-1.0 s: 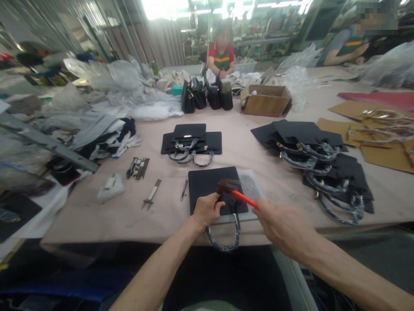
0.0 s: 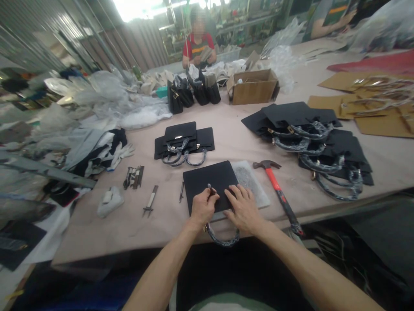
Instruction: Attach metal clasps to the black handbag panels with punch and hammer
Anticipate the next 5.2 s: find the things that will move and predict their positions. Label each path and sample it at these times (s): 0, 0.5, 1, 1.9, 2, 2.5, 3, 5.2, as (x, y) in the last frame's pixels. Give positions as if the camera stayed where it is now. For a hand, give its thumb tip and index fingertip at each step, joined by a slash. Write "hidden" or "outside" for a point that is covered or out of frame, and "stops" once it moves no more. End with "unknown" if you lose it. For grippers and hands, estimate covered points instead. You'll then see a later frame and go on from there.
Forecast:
flat steel punch: (212, 189) (165, 188) (163, 195) stops
thin round punch: (182, 191) (182, 191) (181, 186) (209, 192) (209, 192) (212, 194) (213, 194) hidden
left hand: (215, 190)/(215, 192) (165, 194)/(163, 194) (184, 190)/(182, 190) (210, 189)/(210, 191) (210, 189)/(210, 191) (213, 195)/(216, 196) (215, 196)/(218, 197) unknown
right hand: (228, 206)/(226, 190) (227, 206)/(225, 191) (227, 206)/(226, 190) (226, 208)/(226, 191) (226, 208)/(226, 191) (237, 198)/(236, 185) (269, 182)/(273, 187) unknown

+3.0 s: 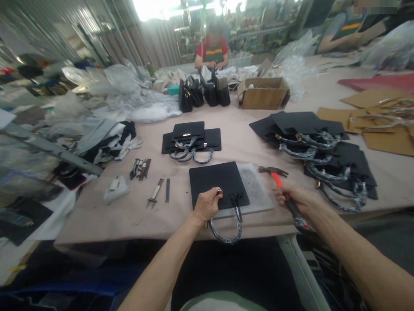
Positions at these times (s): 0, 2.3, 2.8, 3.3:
black handbag panel with wrapped handle: (217, 185) hidden (313, 121) (296, 117)
thin round punch: (219, 192) hidden hidden (180, 187)

